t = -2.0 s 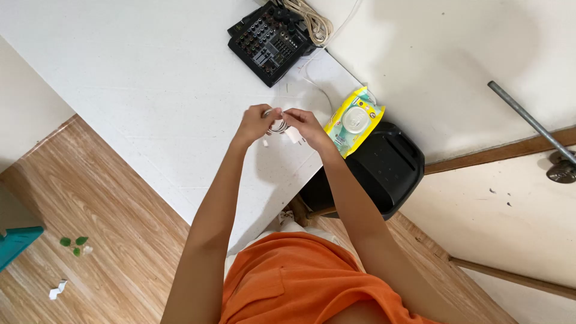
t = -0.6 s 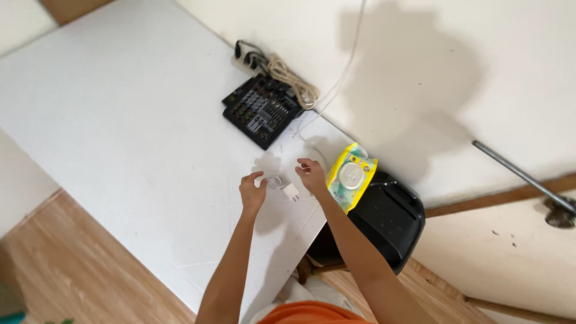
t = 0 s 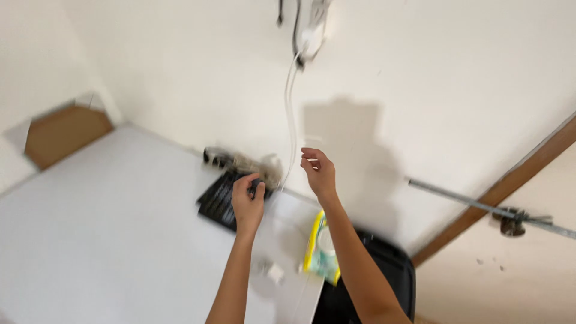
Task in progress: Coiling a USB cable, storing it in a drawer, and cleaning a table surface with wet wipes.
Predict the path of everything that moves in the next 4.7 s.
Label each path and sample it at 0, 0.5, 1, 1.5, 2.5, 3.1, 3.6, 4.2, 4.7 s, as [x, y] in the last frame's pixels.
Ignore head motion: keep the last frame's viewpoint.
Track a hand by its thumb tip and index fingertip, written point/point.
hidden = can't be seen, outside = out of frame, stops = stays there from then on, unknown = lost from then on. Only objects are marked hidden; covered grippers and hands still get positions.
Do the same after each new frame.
large white charger with USB cable: [306, 50] [288, 37] [281, 19] [288, 25] [241, 218] [239, 278] [272, 269] [226, 308] [246, 291]
left hand: [262, 183]/[259, 176] [296, 50]/[273, 33] [286, 29]/[272, 26] [290, 34]/[279, 31] [228, 215]/[243, 213] [239, 274]/[256, 273] [266, 279]/[270, 276] [213, 298]/[233, 284] [248, 291]/[253, 290]
right hand: [303, 160]/[303, 150] [301, 67]/[305, 44] [298, 52]/[310, 22] [301, 50]/[304, 28] [265, 258]/[259, 263] [293, 305]/[290, 309] [273, 272]/[267, 268] outside [257, 288]/[257, 282]

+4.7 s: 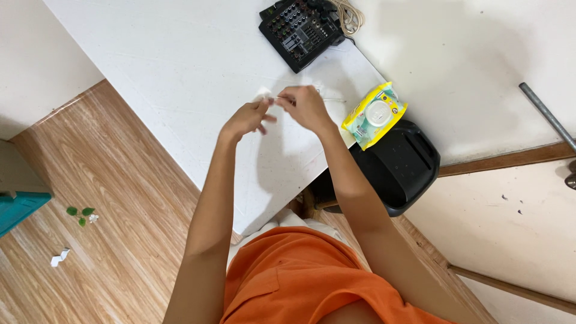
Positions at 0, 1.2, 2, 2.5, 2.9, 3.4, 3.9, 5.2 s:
large white charger with USB cable: [266, 98] [267, 102] [270, 109] [271, 103] [295, 100] [289, 110] [292, 117] [297, 116]
left hand: [268, 100]/[272, 104] [255, 92]/[270, 104] [255, 92]/[268, 84] [265, 78]/[263, 100] [297, 110]/[283, 115] [297, 95]/[300, 90] [297, 91]/[300, 92] [291, 99]/[299, 101]
right hand: [277, 102]/[280, 98] [292, 60]/[294, 55] [294, 146]/[281, 133] [335, 120]/[337, 115] [317, 83]/[316, 77] [301, 97]/[294, 95] [297, 105]/[306, 90] [290, 115]/[293, 113]

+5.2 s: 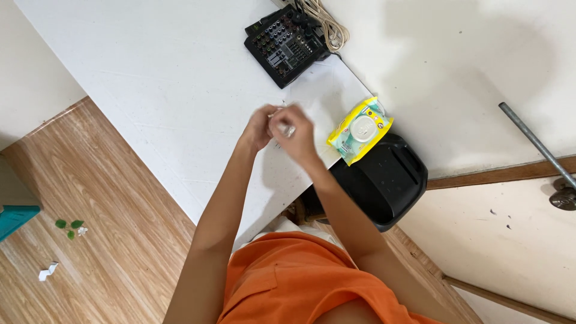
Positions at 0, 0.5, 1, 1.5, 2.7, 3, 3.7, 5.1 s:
small white charger with USB cable: [283, 124] [283, 124] [283, 124] [283, 124] [283, 124] [283, 124] [285, 99] [282, 94]
large white charger with USB cable: [281, 124] [278, 121] [279, 113] [284, 127] [283, 122] [286, 138] [254, 132] [273, 119]
left hand: [275, 107]/[284, 109] [280, 98]/[279, 110] [272, 88]/[277, 90] [283, 98]/[283, 109] [278, 106]/[273, 115] [283, 124]/[282, 130] [255, 118]/[256, 129] [270, 101]/[276, 108]
right hand: [272, 124]/[275, 122] [288, 125]/[287, 122] [283, 109]/[283, 106] [289, 108]/[287, 102] [295, 119]/[284, 123] [294, 133]/[292, 136] [278, 135]/[294, 106] [274, 138]/[277, 123]

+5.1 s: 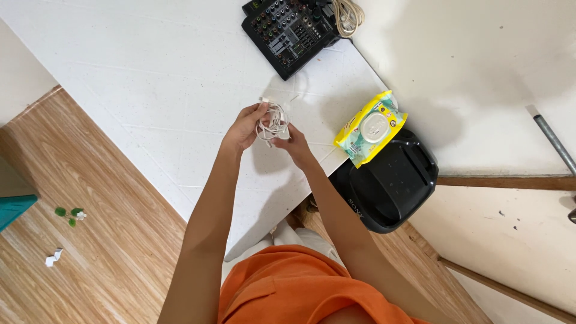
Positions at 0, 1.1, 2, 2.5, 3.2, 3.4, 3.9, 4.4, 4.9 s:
small white charger with USB cable: [275, 125] [258, 209] outside outside outside outside outside hidden hidden
large white charger with USB cable: [269, 121] [249, 194] [186, 314] outside outside outside hidden hidden hidden
left hand: [265, 102]/[272, 108] [266, 180]/[264, 179] [182, 308]/[189, 301] outside outside outside unknown
right hand: [272, 141]/[275, 122] [265, 198]/[284, 154] [202, 293]/[199, 273] outside outside outside unknown

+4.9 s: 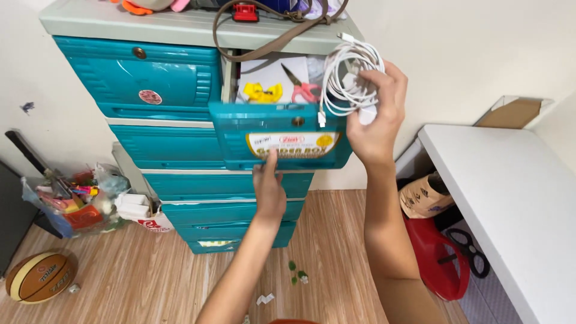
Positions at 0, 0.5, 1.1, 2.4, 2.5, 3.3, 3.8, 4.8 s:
small white charger with USB cable: [356, 86] [290, 86] [261, 84] hidden hidden hidden hidden hidden
large white charger with USB cable: [348, 77] [292, 85] [275, 80] hidden hidden hidden hidden hidden
teal plastic drawer with Golden Box label: [290, 137] [295, 141] [302, 140] [290, 101] [287, 99] [274, 118] [256, 120] hidden
left hand: [271, 155]/[270, 155] [293, 89]/[281, 61] [311, 100]/[281, 95] [303, 92]/[298, 43] [301, 92]/[295, 49] [290, 115]/[288, 83] [329, 190]/[325, 162] [549, 304]/[552, 287]
right hand: [359, 103]/[363, 74] [289, 99]/[268, 73] [312, 103]/[305, 79] [311, 74]/[323, 46] [307, 76]/[319, 49] [305, 98]/[308, 64] [340, 204]/[360, 182] outside

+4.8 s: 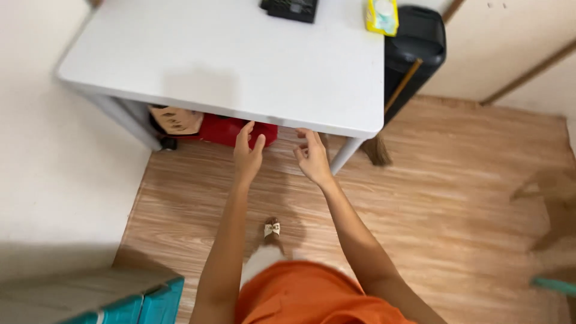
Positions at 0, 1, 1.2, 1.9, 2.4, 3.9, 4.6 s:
yellow wet wipes pack: [383, 15] [383, 15] [370, 12] [344, 60] [334, 76] [328, 78] [328, 76]
left hand: [263, 134]/[253, 120] [334, 29]/[327, 29] [334, 29]/[327, 30] [327, 57]/[322, 56] [320, 77]/[318, 76] [317, 75]/[308, 61] [328, 69]/[326, 69]
right hand: [296, 148]/[300, 128] [358, 43]/[366, 30] [357, 28]/[369, 13] [340, 71]/[339, 70] [326, 71]/[338, 58] [335, 74]/[336, 63] [331, 52]/[331, 50]

